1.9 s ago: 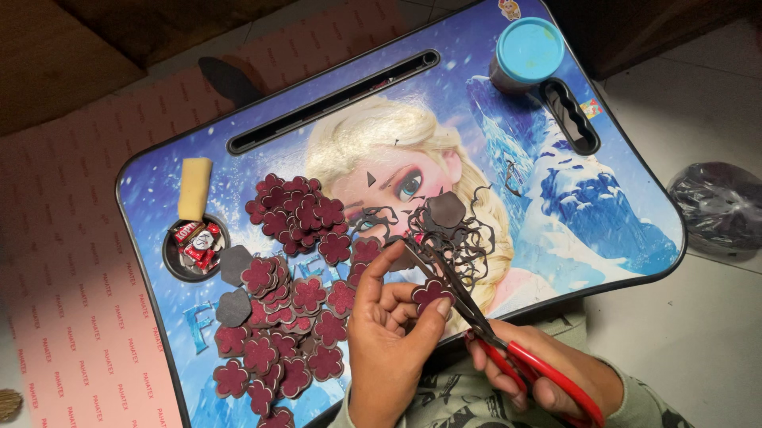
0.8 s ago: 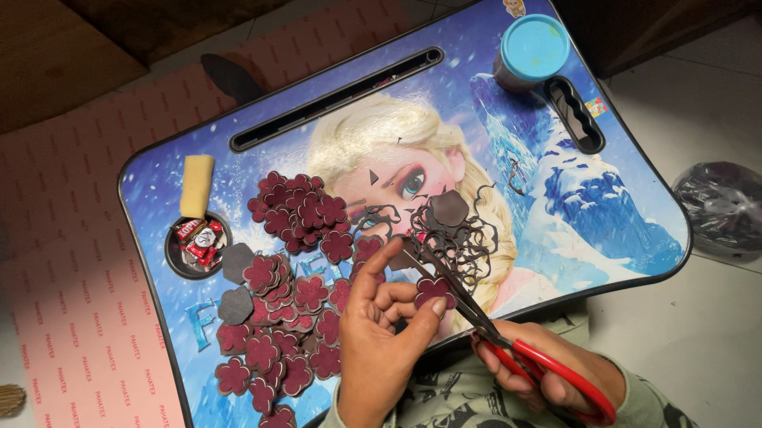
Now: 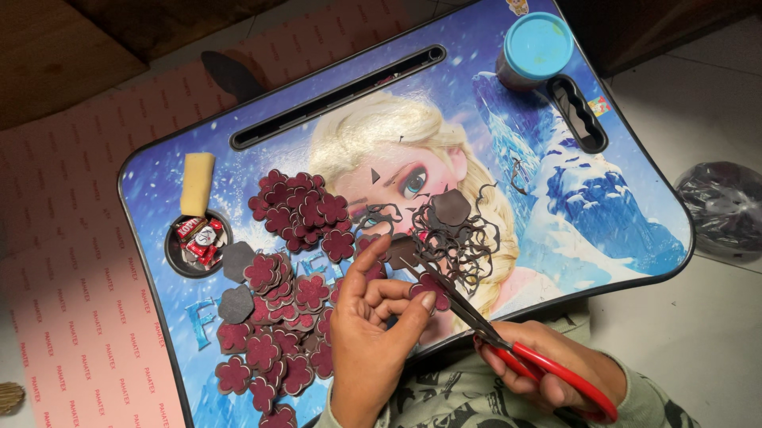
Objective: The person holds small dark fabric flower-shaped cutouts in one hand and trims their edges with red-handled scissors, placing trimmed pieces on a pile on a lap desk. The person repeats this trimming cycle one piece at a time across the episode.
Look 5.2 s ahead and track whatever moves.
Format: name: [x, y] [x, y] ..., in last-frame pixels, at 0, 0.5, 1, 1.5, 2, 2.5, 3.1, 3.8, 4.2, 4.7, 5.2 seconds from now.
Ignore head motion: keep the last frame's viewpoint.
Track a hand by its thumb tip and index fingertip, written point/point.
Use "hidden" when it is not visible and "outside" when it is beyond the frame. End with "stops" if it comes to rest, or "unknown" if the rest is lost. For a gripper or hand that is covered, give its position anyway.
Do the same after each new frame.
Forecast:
maroon fabric flower cutout: [431, 294] [430, 293] [445, 295] [448, 296] [447, 296] [445, 296] [448, 302] [449, 304] [449, 303] [443, 303] [437, 302]
left hand: [427, 301]/[386, 243] [427, 295]/[385, 239] [451, 302]/[419, 256] [456, 303]/[426, 262] [458, 302]/[433, 264] [449, 293]/[424, 257] [457, 303]/[426, 262] [457, 306]/[426, 262] [450, 302]/[440, 289] [442, 301]/[438, 287] [436, 297]/[430, 281]
right hand: [570, 383]/[495, 369] [558, 380]/[497, 367] [558, 376]/[470, 362] [556, 378]/[469, 364] [553, 378]/[474, 366] [557, 379]/[467, 362] [555, 381]/[464, 362] [559, 383]/[448, 341] [555, 387]/[474, 365] [554, 382]/[480, 367] [554, 378]/[482, 365]

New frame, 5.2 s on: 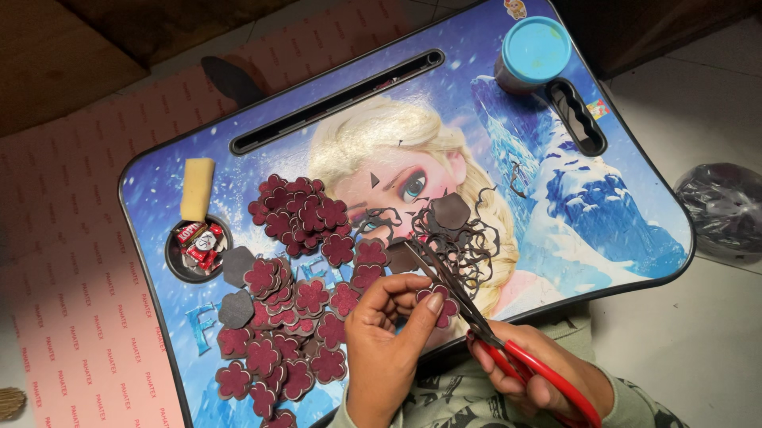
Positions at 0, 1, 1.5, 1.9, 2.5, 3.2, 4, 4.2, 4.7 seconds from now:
red-handled scissors: [489, 339] [490, 340] [489, 341] [492, 333] [486, 335] [467, 368] [586, 319] [582, 326] [582, 310]
maroon fabric flower cutout: [437, 306] [425, 302] [422, 300] [420, 286] [399, 280] [429, 261] [472, 233] [494, 227] [510, 254]
left hand: [437, 301]/[430, 284] [421, 295]/[411, 277] [417, 291]/[406, 272] [424, 295]/[399, 256] [396, 277]/[385, 251] [450, 258]/[452, 218] [468, 235]/[450, 213] [497, 245]/[466, 214] [514, 260]/[496, 231]
right hand: [555, 383]/[483, 369] [548, 382]/[489, 370] [540, 383]/[485, 369] [547, 372]/[484, 368] [489, 386]/[469, 349] [501, 351]/[485, 356] [647, 356]/[546, 307] [624, 365]/[535, 309] [627, 355]/[546, 307]

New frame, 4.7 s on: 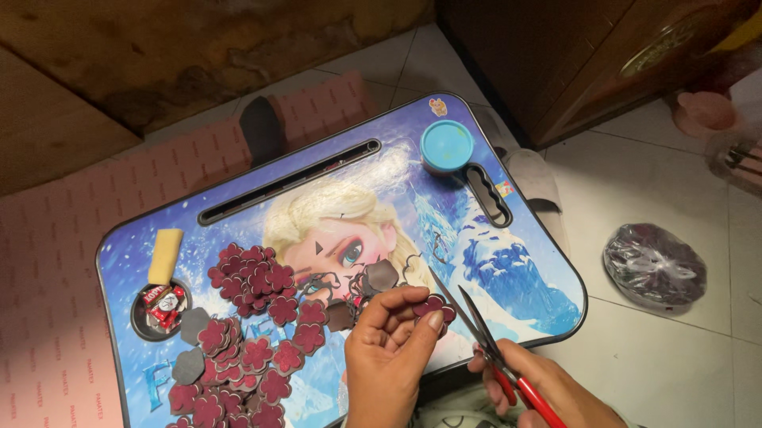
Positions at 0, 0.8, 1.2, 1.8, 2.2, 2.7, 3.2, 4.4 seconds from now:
red-handled scissors: [500, 363] [440, 402] [426, 388] [420, 384] [417, 387] [414, 389] stops
maroon fabric flower cutout: [433, 313] [392, 350] [377, 340] [370, 337] [366, 341] [364, 344] [361, 346] [359, 349]
left hand: [435, 319]/[423, 292] [394, 359]/[384, 326] [377, 344]/[370, 324] [374, 339]/[362, 318] [369, 346]/[358, 324] [366, 349]/[355, 322] [361, 351]/[350, 323] [357, 353]/[344, 327]
right hand: [523, 405]/[478, 360] outside/[424, 406] [445, 421]/[408, 409] [433, 416]/[412, 412] [434, 419]/[414, 418] [433, 423]/[414, 424] [431, 418]/outside outside/[420, 425]

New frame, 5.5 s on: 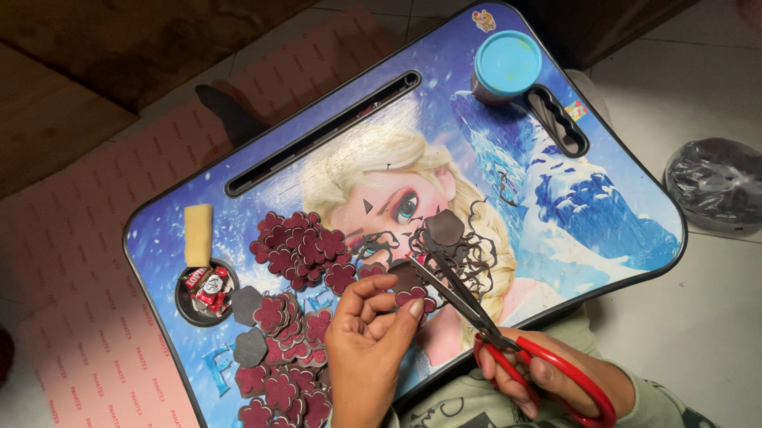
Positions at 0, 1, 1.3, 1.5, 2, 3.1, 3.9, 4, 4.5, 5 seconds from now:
red-handled scissors: [497, 339] [498, 357] stops
maroon fabric flower cutout: [416, 301] [442, 327] [447, 328] [450, 327] [454, 326] [453, 333] [448, 331] [447, 332] [441, 333] [436, 332]
left hand: [413, 307]/[394, 279] [439, 329]/[422, 308] [447, 333]/[431, 311] [451, 329]/[435, 309] [455, 327]/[439, 311] [451, 322]/[432, 312] [445, 323]/[424, 308] [444, 323]/[423, 308] [441, 325]/[417, 304] [436, 323]/[413, 303]
right hand: [539, 365]/[492, 379] [542, 415]/[484, 336] [539, 411]/[487, 372] [543, 401]/[479, 371] [538, 397]/[465, 348] [542, 397]/[477, 384] [540, 392]/[488, 388] [540, 392]/[489, 389] [540, 394]/[492, 387] [543, 390]/[500, 388]

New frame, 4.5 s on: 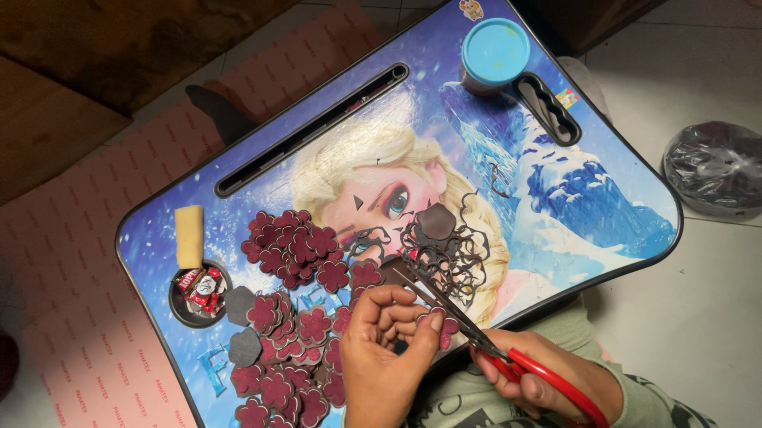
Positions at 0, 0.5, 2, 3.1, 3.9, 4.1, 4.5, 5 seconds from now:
red-handled scissors: [491, 348] [492, 349] [550, 261] [543, 264] [495, 326] [497, 328] stops
maroon fabric flower cutout: [437, 327] [431, 327] [373, 278] hidden hidden hidden hidden hidden
maroon fabric flower cutout: hidden hidden hidden [389, 306] [442, 296] [448, 299] stops
left hand: [436, 319]/[412, 299] [431, 318]/[409, 298] [378, 295]/[346, 265] [394, 315]/[372, 288] [444, 304]/[422, 289] [450, 307]/[423, 296] [450, 307]/[427, 299] [444, 310]/[420, 297]
right hand: [534, 386]/[489, 379] [537, 381]/[497, 381] [604, 280]/[546, 320] [592, 266]/[534, 305] [525, 383]/[483, 343] [522, 383]/[481, 341] [534, 385]/[470, 324] [537, 382]/[482, 347]

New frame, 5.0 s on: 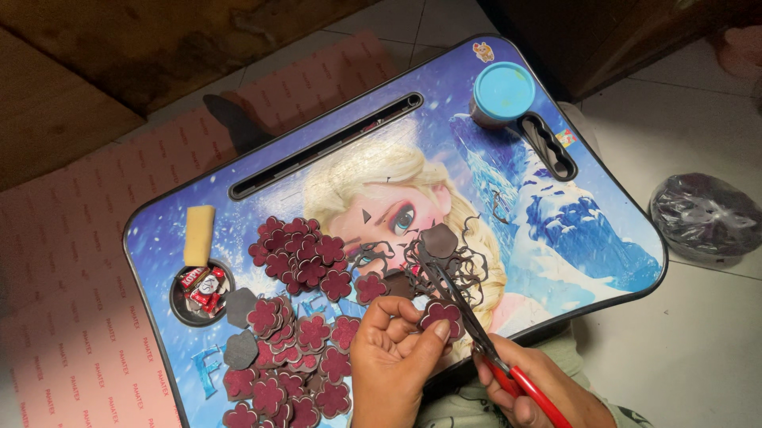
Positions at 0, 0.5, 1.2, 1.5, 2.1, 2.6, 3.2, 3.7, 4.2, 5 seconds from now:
right hand: [528, 403]/[473, 370] [532, 403]/[479, 384] [539, 405]/[481, 385] [539, 404]/[492, 393] [534, 412]/[474, 382] [538, 414]/[469, 361] [540, 417]/[493, 395] [540, 415]/[492, 395] [533, 412]/[472, 377] [532, 410]/[470, 367]

